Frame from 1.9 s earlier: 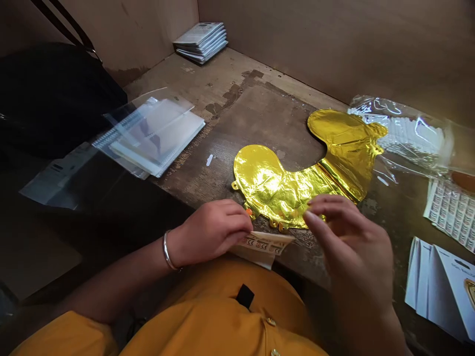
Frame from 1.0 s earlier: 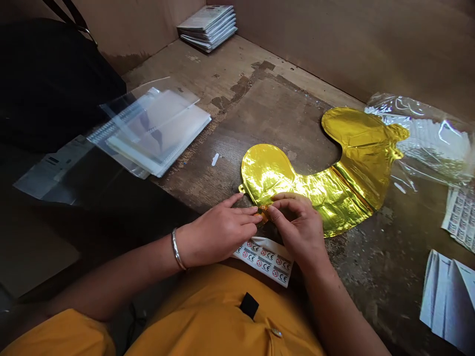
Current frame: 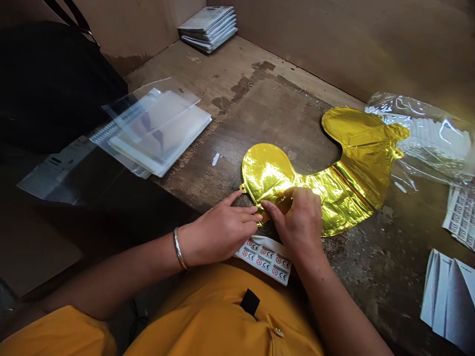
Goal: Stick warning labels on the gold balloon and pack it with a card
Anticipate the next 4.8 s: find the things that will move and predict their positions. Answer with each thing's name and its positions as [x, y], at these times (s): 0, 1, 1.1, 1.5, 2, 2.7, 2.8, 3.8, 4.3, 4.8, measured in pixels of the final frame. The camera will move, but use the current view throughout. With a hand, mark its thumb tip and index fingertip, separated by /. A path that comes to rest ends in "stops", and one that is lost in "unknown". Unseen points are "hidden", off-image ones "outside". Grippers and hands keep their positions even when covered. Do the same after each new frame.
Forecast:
left hand: [251, 233]/[258, 233] [242, 234]/[242, 238] [241, 235]/[242, 238] [249, 235]/[247, 236] [263, 230]/[257, 232] [256, 230]/[257, 235] [257, 230]/[257, 234] [281, 246]/[276, 243] [280, 237]/[274, 249] [279, 236]/[269, 248]
right hand: [268, 197]/[282, 194] [268, 218]/[255, 211] [270, 214]/[261, 214] [283, 194]/[294, 211] [284, 217]/[284, 196] [427, 136]/[427, 136] [433, 138]/[436, 132] [289, 248]/[285, 238] [289, 248]/[284, 244] [284, 245]/[285, 233]

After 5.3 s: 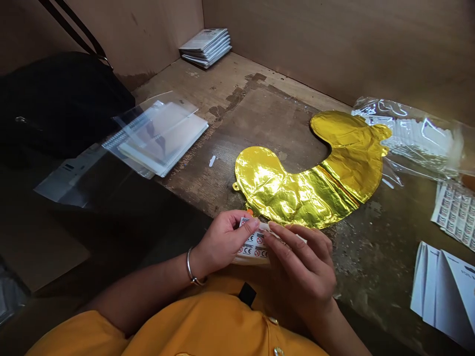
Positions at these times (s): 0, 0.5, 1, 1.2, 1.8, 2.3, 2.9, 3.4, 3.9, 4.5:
strip of CE warning labels: [258, 244] [258, 243] [259, 242] [266, 245] [261, 248] [259, 248] [259, 248] [258, 248] [258, 249] [258, 256]
left hand: [264, 221]/[257, 234] [263, 221]/[257, 236] [269, 239]/[267, 237] [257, 232]/[260, 231] [246, 230]/[248, 232] [245, 230]/[246, 234] [245, 231]/[246, 235] [246, 231]/[245, 235] [245, 233]/[247, 235] [239, 240]/[239, 239]
right hand: [273, 242]/[266, 234] [274, 236]/[269, 227] [274, 233]/[271, 233] [290, 230]/[290, 228] [271, 196]/[275, 202] [258, 201]/[261, 208] [256, 201]/[260, 208] [255, 202]/[259, 209] [253, 202]/[270, 200] [260, 220]/[251, 205]

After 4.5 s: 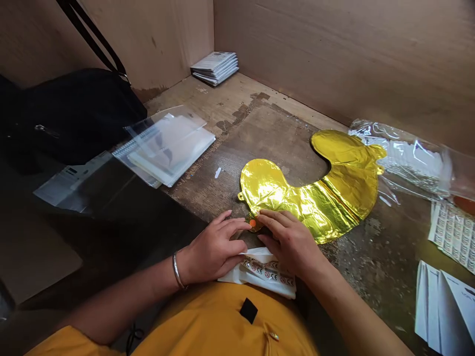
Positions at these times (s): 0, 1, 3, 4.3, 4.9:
strip of CE warning labels: [262, 272] [275, 270] [274, 256] [266, 259] [266, 260]
left hand: [243, 254]/[242, 253] [251, 253]/[252, 253] [257, 237]/[256, 241] [267, 248]/[270, 253] [268, 249]/[268, 257]
right hand: [264, 234]/[255, 218] [273, 208]/[271, 216] [405, 170]/[385, 165] [279, 246]/[277, 235] [275, 244]/[275, 243]

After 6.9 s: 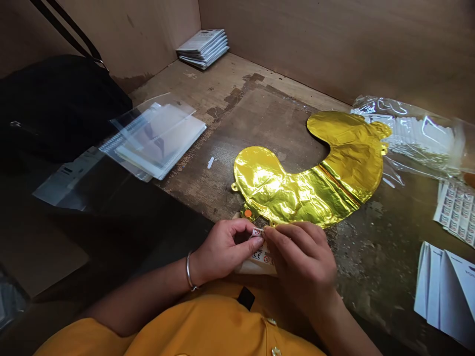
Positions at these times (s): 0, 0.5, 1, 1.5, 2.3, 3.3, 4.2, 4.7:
gold foil letter C balloon: [320, 187] [320, 187] [320, 187] [320, 187] [320, 187] [324, 187] [332, 184] [314, 187]
strip of CE warning labels: [260, 254] [275, 257] [262, 254] [261, 252] [258, 251] [264, 257] [275, 260] [277, 258]
left hand: [264, 240]/[261, 245] [263, 242]/[262, 240] [239, 229]/[246, 233] [240, 228]/[247, 231] [240, 229]/[248, 229] [234, 233]/[239, 234] [255, 232]/[251, 232] [254, 230]/[256, 234]
right hand: [272, 236]/[263, 233] [298, 232]/[297, 229] [267, 204]/[267, 208] [259, 202]/[260, 207] [253, 202]/[262, 205] [259, 205]/[264, 211] [273, 214]/[267, 204] [389, 131]/[390, 141]

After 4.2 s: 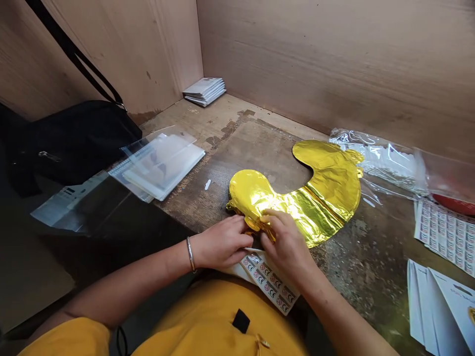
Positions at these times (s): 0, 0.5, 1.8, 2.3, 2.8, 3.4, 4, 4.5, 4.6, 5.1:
gold foil letter C balloon: [312, 205] [303, 207] [308, 208] stops
strip of CE warning labels: [266, 280] [268, 277] [276, 278] [271, 273] [266, 277] [274, 279] [266, 281] [256, 275] [256, 270] [267, 288]
left hand: [248, 251]/[244, 251] [246, 249]/[248, 253] [268, 281]/[263, 242] [256, 283]/[243, 240] [251, 266]/[255, 258] [272, 292]/[275, 264] [227, 249]/[219, 231] [237, 260]/[236, 259] [232, 252]/[228, 253] [256, 272]/[251, 275]
right hand: [264, 233]/[259, 223] [358, 158]/[361, 167] [313, 283]/[312, 269] [317, 287]/[314, 281] [297, 294]/[297, 271] [285, 290]/[288, 279] [296, 291]/[298, 281] [292, 291]/[291, 278] [291, 289]/[288, 275] [293, 284]/[290, 286]

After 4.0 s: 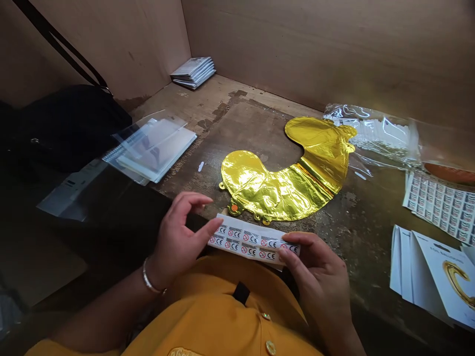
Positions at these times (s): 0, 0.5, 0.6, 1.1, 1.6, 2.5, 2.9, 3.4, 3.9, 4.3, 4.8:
strip of CE warning labels: [254, 242] [246, 239] [245, 235] [255, 248] [257, 251] [244, 235] [247, 249] [232, 256] [229, 254] [229, 252] [227, 225]
left hand: [218, 217]/[210, 202] [228, 227]/[228, 228] [222, 219]/[220, 223] [245, 235]/[241, 239] [254, 240]/[247, 244] [223, 215]/[216, 223] [255, 236]/[253, 234] [253, 236]/[250, 241] [250, 235]/[249, 239] [250, 234]/[248, 240] [232, 218]/[234, 222]
right hand: [281, 249]/[284, 242] [278, 250]/[277, 240] [277, 249]/[276, 238] [279, 244]/[277, 246] [277, 246]/[272, 250] [279, 235]/[282, 248] [264, 239]/[262, 249] [270, 235]/[266, 233] [263, 229]/[258, 228] [266, 242]/[254, 237] [263, 193]/[264, 196]

